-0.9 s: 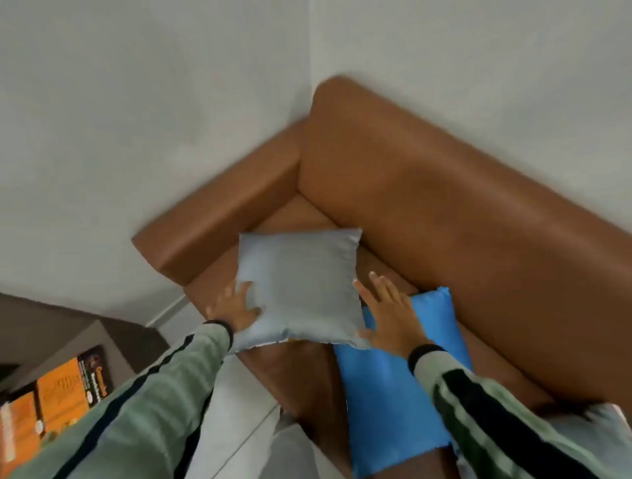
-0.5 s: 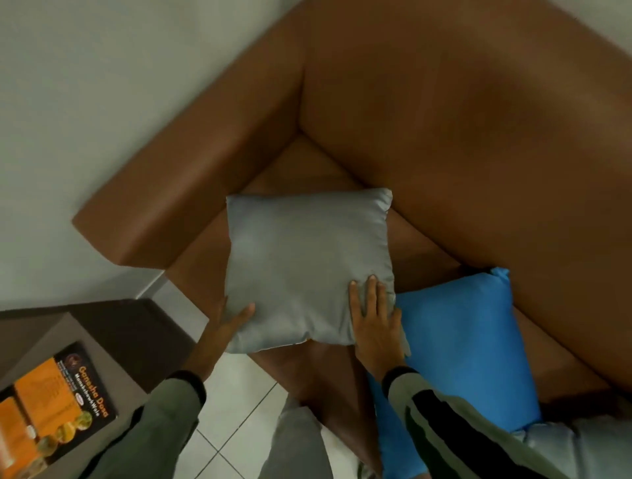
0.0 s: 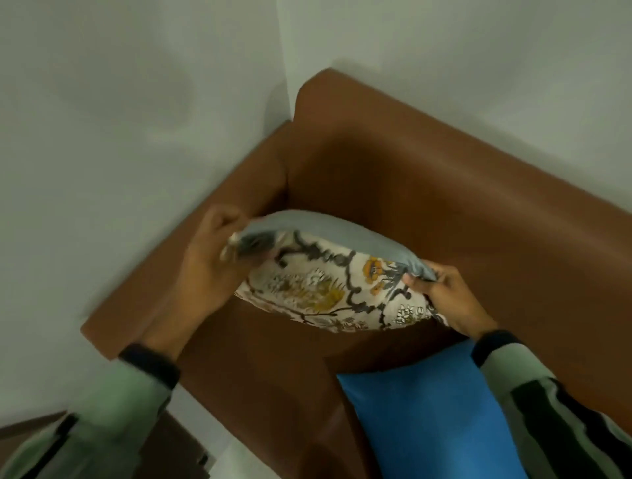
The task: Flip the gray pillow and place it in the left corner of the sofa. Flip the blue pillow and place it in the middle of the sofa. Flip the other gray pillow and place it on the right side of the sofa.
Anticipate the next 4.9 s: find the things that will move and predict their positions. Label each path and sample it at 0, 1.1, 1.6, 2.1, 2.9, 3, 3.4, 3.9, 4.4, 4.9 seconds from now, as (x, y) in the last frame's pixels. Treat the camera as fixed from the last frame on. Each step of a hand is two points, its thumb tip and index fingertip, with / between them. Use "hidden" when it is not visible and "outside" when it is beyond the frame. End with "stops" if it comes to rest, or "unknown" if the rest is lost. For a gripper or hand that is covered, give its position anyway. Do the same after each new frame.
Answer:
gray pillow with cream floral side: (331, 272) (355, 241) (338, 239) stops
blue pillow with fan-patterned side: (434, 425) (434, 425) (434, 425) (484, 440) (548, 377) (553, 373) (576, 397) (631, 430) stops
left hand: (274, 252)/(261, 230) (375, 203)/(357, 166) (367, 432)/(364, 375) (429, 436)/(416, 399) (486, 340)/(450, 300) (482, 338)/(445, 298) (450, 381)/(420, 351) outside outside outside
right hand: (403, 278)/(393, 268) (440, 306)/(449, 298) outside outside outside outside/(628, 373) outside outside outside outside

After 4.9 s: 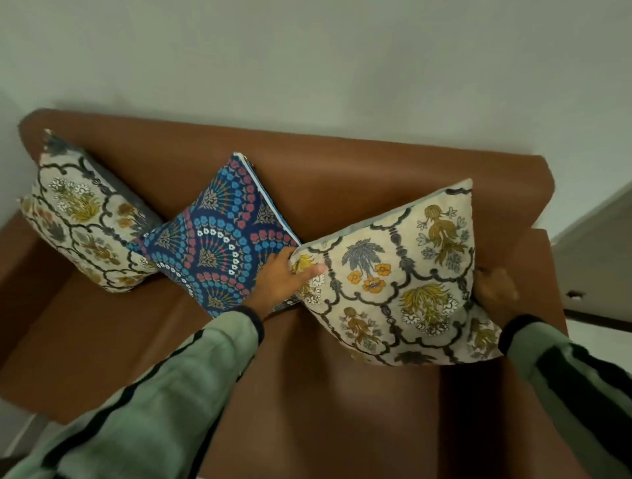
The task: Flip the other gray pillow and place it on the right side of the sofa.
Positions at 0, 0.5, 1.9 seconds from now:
gray pillow with cream floral side: (400, 286) (402, 291) (422, 289)
left hand: (326, 266)/(306, 253) (291, 255)/(312, 214) (265, 261)/(283, 215)
right hand: (469, 268)/(466, 273) (393, 228)/(399, 207) (353, 248)/(356, 232)

